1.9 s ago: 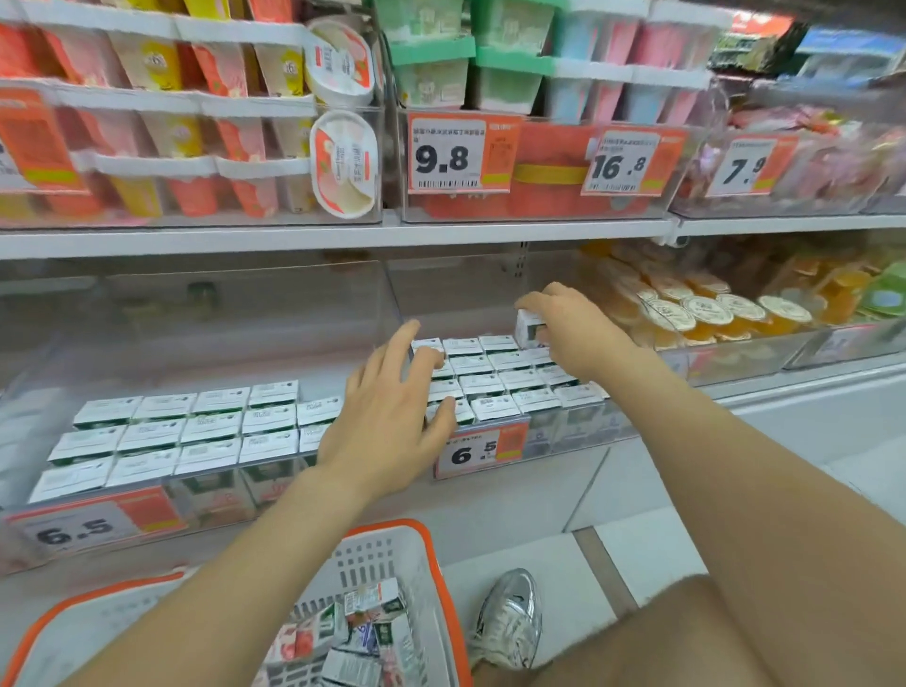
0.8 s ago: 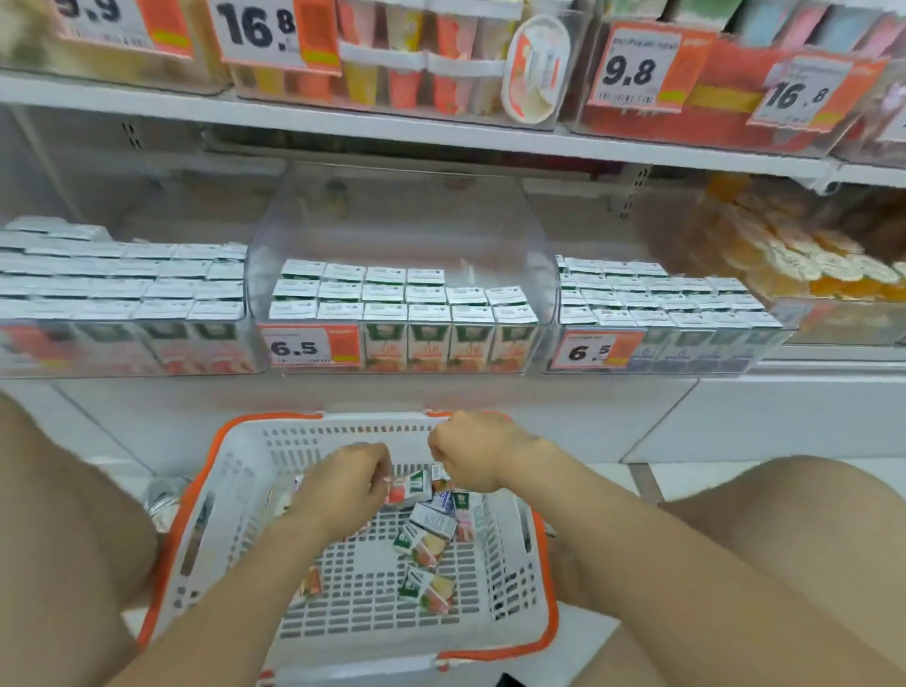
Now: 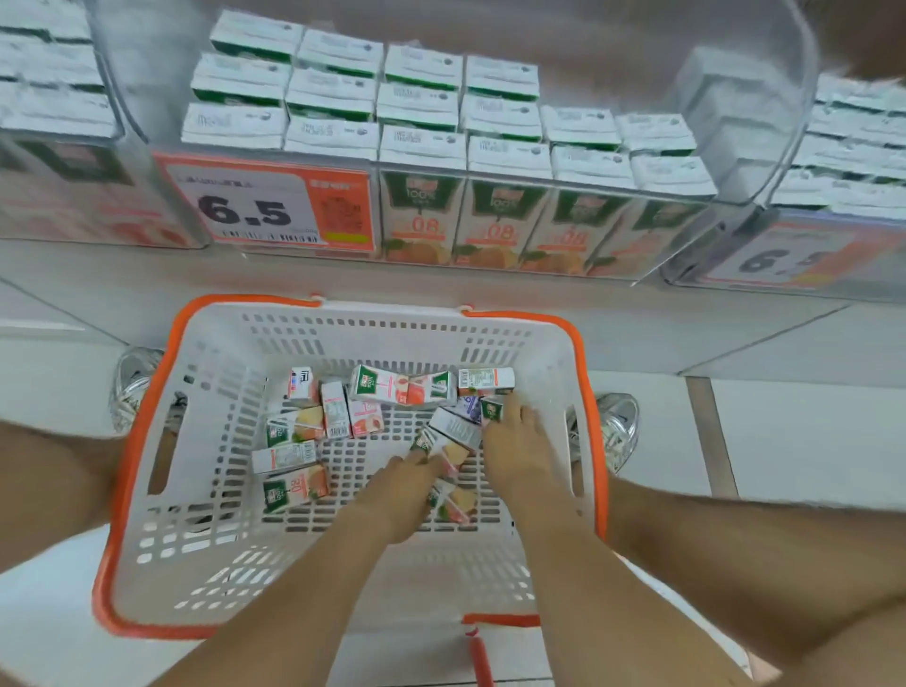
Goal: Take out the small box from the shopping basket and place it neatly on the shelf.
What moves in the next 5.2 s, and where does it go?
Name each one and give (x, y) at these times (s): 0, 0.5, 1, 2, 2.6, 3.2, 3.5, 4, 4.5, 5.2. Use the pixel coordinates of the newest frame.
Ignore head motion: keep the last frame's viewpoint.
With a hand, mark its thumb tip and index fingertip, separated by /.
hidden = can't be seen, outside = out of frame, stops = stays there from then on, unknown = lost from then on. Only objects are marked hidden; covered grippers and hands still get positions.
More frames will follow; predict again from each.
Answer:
orange juice carton: (453, 503) (440, 518) (444, 522) (413, 409) outside outside outside hidden hidden hidden
peach juice carton: (491, 412) (488, 428) (485, 446) (501, 375) (497, 26) outside outside outside outside outside
left hand: (416, 499)/(444, 466) (421, 532)/(419, 494) (429, 532)/(417, 513) (448, 377)/(420, 341) outside outside (657, 2)/outside outside outside outside
right hand: (504, 448)/(496, 433) (503, 442)/(487, 413) (493, 461)/(483, 423) (514, 372)/(482, 312) outside outside outside outside outside outside

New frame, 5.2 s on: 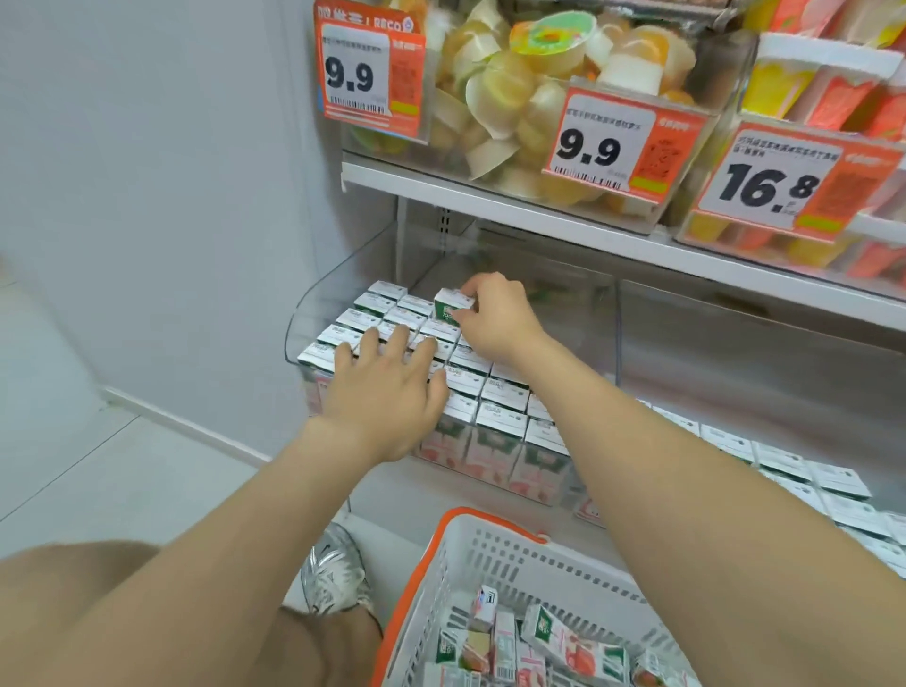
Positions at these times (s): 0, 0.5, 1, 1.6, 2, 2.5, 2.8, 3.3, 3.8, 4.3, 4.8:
orange juice carton: outside outside outside outside outside outside outside outside (852, 460) (779, 453) (761, 374)
orange juice carton: outside outside outside outside outside outside outside (817, 678) outside (883, 496) (893, 495)
left hand: (435, 374)/(423, 355) (438, 389)/(417, 381) (453, 651)/(452, 671) outside outside outside outside/(576, 684) (788, 652)/(776, 620) (855, 441)/(860, 408) (762, 445)/(795, 389) (643, 407)/(647, 325)
right hand: (463, 313)/(465, 302) (486, 344)/(467, 325) (556, 665)/(548, 675) outside outside outside outside outside/(844, 629) outside outside (761, 384)/(766, 347)

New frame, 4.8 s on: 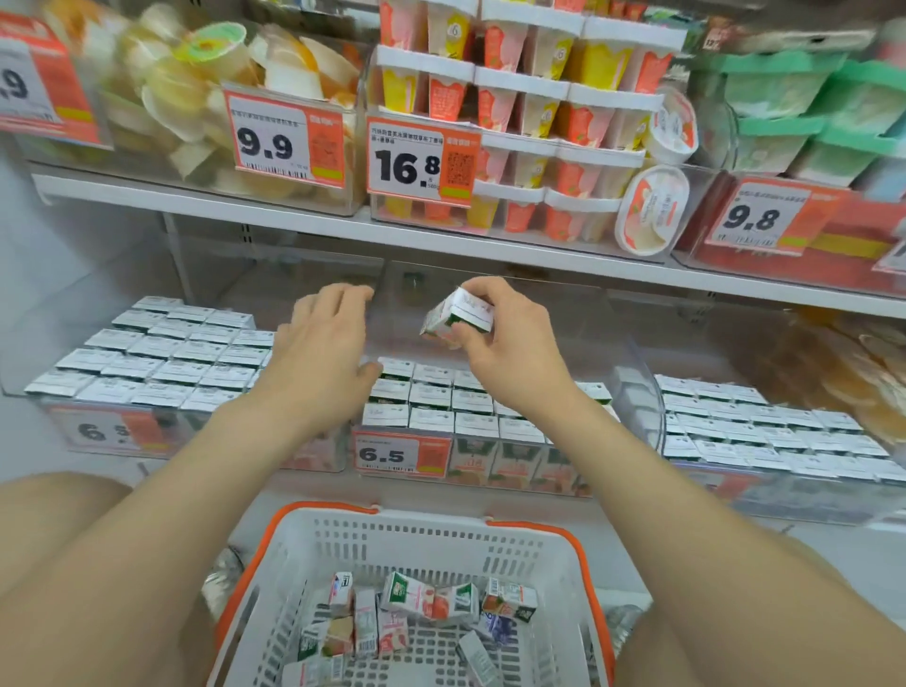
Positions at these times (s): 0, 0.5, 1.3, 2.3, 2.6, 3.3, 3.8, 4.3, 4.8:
orange juice carton: (456, 317) (394, 353) stops
peach juice carton: (411, 595) (411, 595) (411, 595) (411, 595) (405, 603) (413, 618) (390, 479) (390, 348) (375, 349)
orange juice carton: (510, 601) (510, 601) (510, 601) (510, 601) (478, 619) (469, 608) (456, 453) (442, 341) hidden
left hand: (377, 364)/(370, 294) (365, 392)/(360, 335) (358, 585)/(364, 568) (386, 605)/(382, 595) (388, 603)/(377, 591) (426, 577)/(428, 567) (408, 424)/(416, 426) (383, 281)/(399, 290) (368, 294)/(372, 286)
right hand: (460, 325)/(461, 295) (410, 350)/(398, 349) (464, 578)/(471, 590) (516, 640)/(503, 598) (485, 645)/(494, 608) (452, 554)/(461, 566) (461, 405)/(464, 384) (444, 332)/(444, 316) (416, 303)/(404, 289)

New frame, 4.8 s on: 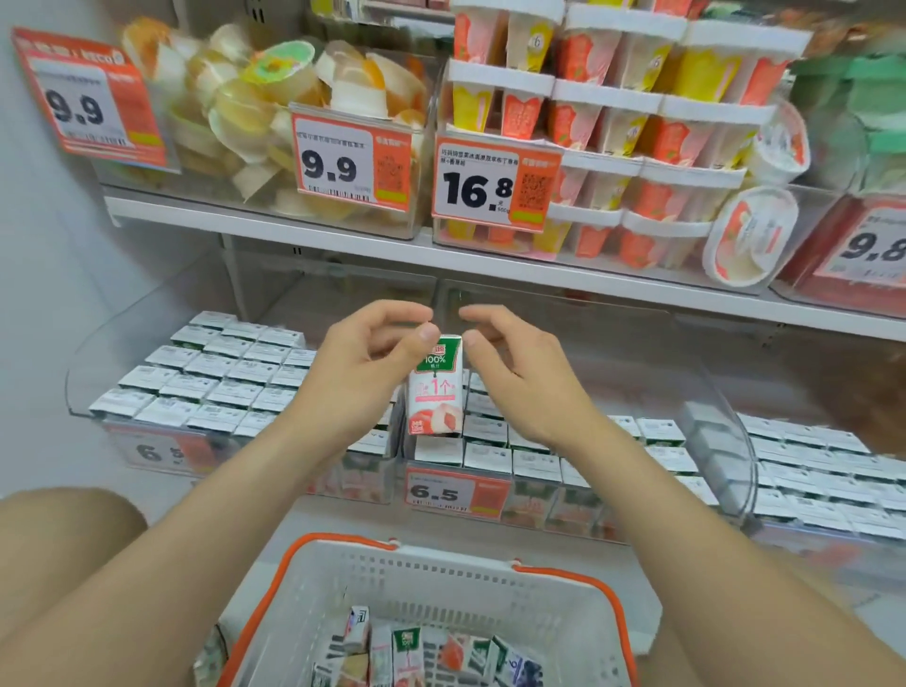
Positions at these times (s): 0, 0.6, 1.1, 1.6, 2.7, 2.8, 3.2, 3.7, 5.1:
peach juice carton: (435, 384) (325, 316) (311, 342) stops
orange juice carton: outside outside outside outside hidden hidden outside (349, 637) (277, 348)
peach juice carton: outside outside outside outside outside outside outside (431, 653) (348, 336)
left hand: (431, 325)/(434, 316) (291, 369)/(278, 369) (299, 397)/(290, 391) (323, 540)/(306, 538) outside/(339, 675) outside/(339, 679) outside/(409, 684) (365, 638)/(358, 599) (300, 357)/(269, 324)
right hand: (478, 333)/(464, 316) (327, 323)/(324, 281) (324, 347)/(331, 352) (338, 549)/(343, 564) outside outside outside/(463, 682) (425, 651)/(431, 610) (368, 332)/(362, 331)

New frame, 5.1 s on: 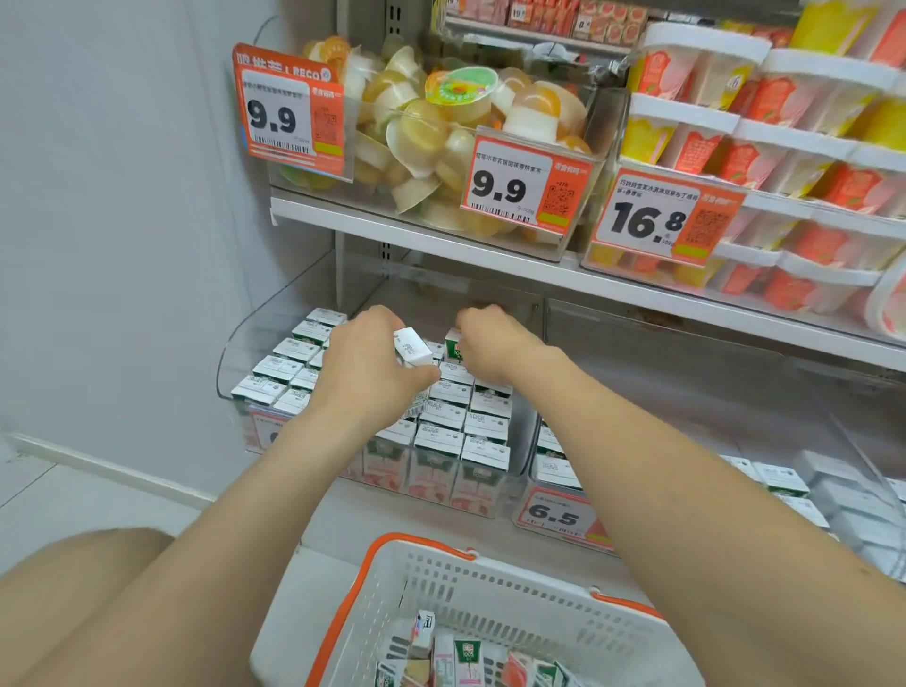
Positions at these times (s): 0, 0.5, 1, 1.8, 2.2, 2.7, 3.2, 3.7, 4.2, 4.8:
orange juice carton: (415, 354) (424, 346) (616, 400) (634, 420) stops
peach juice carton: (529, 673) (529, 673) (529, 673) (529, 673) (529, 673) (529, 673) (539, 672) (530, 670) (548, 666) (681, 602)
purple grape juice carton: outside outside outside outside outside outside outside outside (604, 682) (782, 585)
left hand: (437, 365)/(408, 330) (420, 337)/(412, 308) (558, 363)/(570, 342) (636, 499)/(628, 496) (544, 663)/(525, 666) (460, 684)/(469, 660) outside/(537, 650) (537, 676)/(530, 654) (583, 626)/(571, 625) (678, 558)/(722, 576)
right hand: (480, 344)/(473, 343) (468, 329)/(440, 305) (625, 370)/(608, 351) (669, 425)/(639, 399) (643, 668)/outside outside outside/(570, 684) outside outside/(596, 642) (752, 558)/(766, 548)

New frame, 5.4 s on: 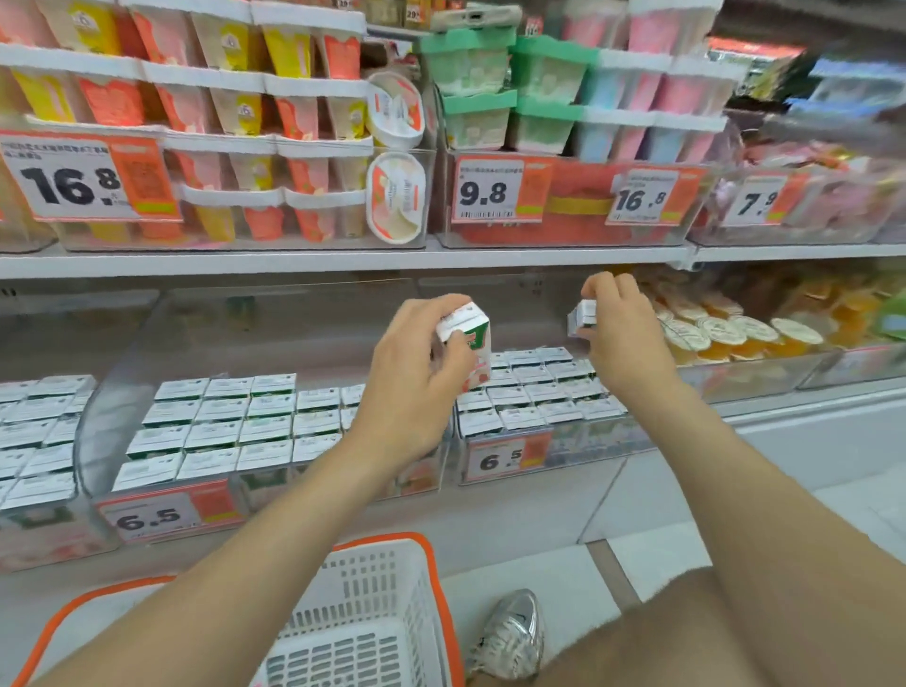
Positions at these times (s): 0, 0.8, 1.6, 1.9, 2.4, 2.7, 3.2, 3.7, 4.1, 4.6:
peach juice carton: (467, 344) (498, 362) (137, 371) (72, 352) (114, 379) (119, 380) (119, 380) (119, 380) hidden hidden
left hand: (455, 334)/(475, 305) (491, 355)/(484, 321) (19, 368)/(60, 362) (33, 448)/(36, 415) (25, 461)/(35, 430) outside outside outside/(158, 662) outside/(169, 668) outside/(179, 663)
right hand: (586, 345)/(588, 304) (564, 315)/(539, 313) (95, 385)/(91, 335) (23, 364)/(17, 319) (98, 375)/(75, 379) (32, 399)/(44, 395) (192, 672)/(185, 660) (260, 684)/(256, 677) outside/(244, 650) outside

